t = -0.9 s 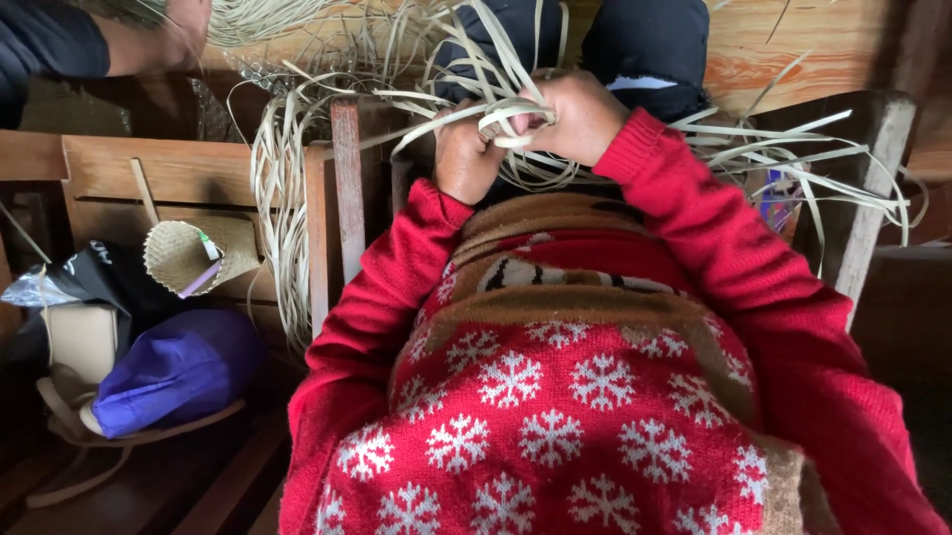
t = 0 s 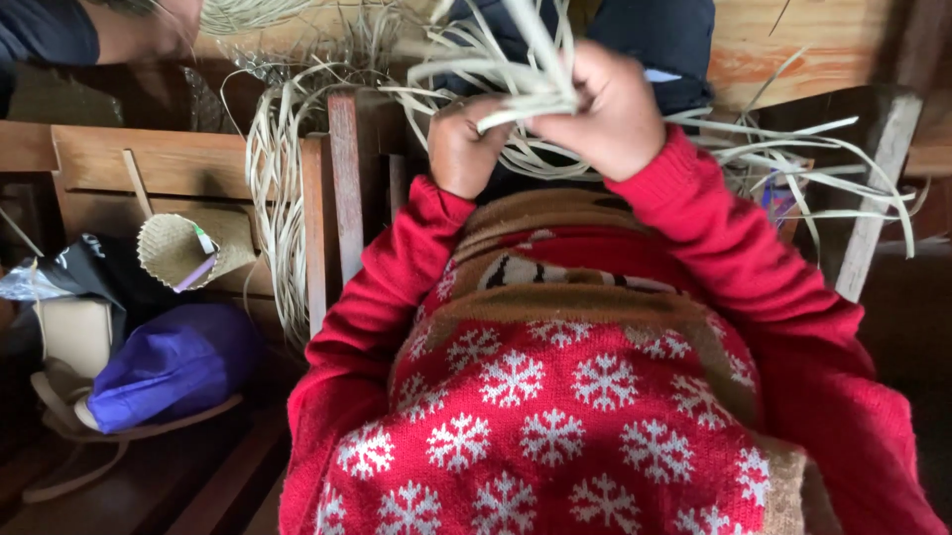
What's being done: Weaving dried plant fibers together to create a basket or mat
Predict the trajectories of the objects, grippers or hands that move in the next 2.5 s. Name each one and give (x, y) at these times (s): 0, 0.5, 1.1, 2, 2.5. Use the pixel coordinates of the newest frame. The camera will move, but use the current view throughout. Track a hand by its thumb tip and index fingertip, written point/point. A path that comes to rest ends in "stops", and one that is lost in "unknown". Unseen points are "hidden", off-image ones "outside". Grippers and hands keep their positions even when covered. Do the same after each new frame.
left hand: (506, 120)/(510, 113) (500, 123)/(513, 109) (507, 128)/(524, 113) (523, 127)/(518, 120) (523, 131)/(525, 114)
right hand: (522, 129)/(531, 102) (521, 144)/(521, 142) (546, 100)/(554, 95) (543, 105)/(547, 100) (531, 104)/(533, 99)

